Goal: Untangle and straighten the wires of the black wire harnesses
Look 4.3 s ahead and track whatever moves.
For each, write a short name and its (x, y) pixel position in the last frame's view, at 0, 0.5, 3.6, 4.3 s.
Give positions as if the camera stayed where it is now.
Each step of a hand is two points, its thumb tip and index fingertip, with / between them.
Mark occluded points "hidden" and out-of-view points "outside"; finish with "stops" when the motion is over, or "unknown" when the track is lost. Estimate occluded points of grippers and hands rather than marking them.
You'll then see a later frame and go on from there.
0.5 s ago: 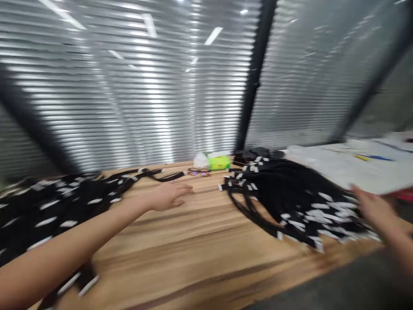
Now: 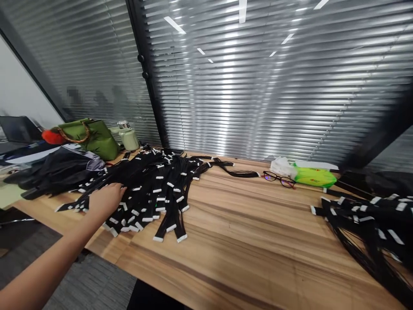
black wire harness with white connectors: hidden (114, 136) (216, 197) (229, 203)
left hand: (127, 191)/(121, 185) (91, 116)/(92, 127) unknown

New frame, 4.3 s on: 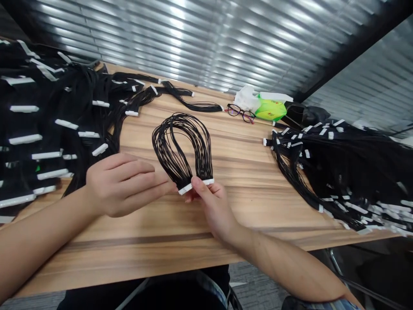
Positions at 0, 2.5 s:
white tissue: (275, 96) (329, 59)
left hand: (169, 181)/(173, 183) (347, 35)/(329, 39)

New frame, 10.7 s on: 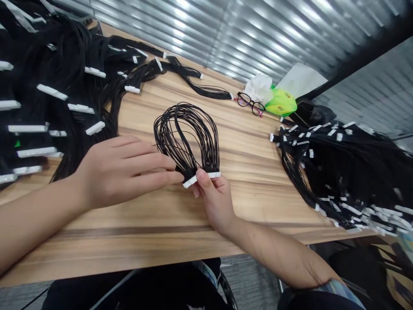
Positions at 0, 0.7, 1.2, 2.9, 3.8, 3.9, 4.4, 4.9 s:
black wire harness with white connectors: (188, 142) (192, 140) (196, 137) (173, 145) (193, 139) stops
left hand: (162, 171)/(178, 174) (176, 190)/(154, 183) (161, 164)/(158, 156) unknown
right hand: (198, 168)/(197, 188) (201, 165)/(201, 185) (207, 167)/(203, 185) (195, 179)/(199, 198) (202, 166)/(200, 183) (200, 168)/(200, 185) (207, 162)/(206, 179) (207, 166)/(203, 184)

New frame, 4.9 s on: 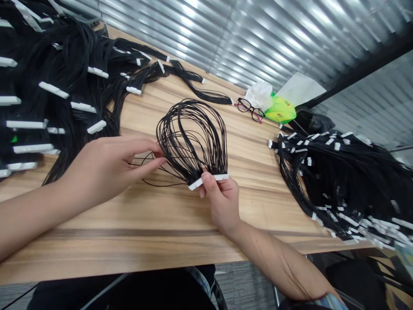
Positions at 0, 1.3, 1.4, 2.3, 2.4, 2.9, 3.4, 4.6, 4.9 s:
black wire harness with white connectors: (192, 142) (190, 142) (190, 143) (182, 151) (182, 149) (206, 134) (183, 149) (192, 147) (188, 149)
left hand: (160, 154)/(164, 154) (165, 163)/(161, 160) (167, 167)/(163, 167) (164, 175)/(171, 176) (171, 177)/(167, 175) (159, 162)/(162, 162) (156, 149)/(159, 161) unknown
right hand: (203, 170)/(199, 188) (203, 173)/(197, 189) (201, 174)/(197, 190) (192, 178)/(190, 191) (193, 177)/(191, 191) (217, 164)/(211, 178) (194, 180)/(191, 195) (204, 178)/(199, 193) (198, 179)/(194, 192)

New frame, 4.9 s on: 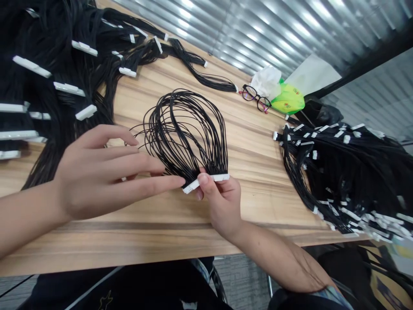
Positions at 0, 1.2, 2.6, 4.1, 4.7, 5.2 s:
right hand: (199, 172)/(194, 185) (204, 160)/(198, 173) (198, 167)/(193, 178) (207, 157)/(203, 174) (200, 170)/(193, 182) (200, 172)/(191, 178)

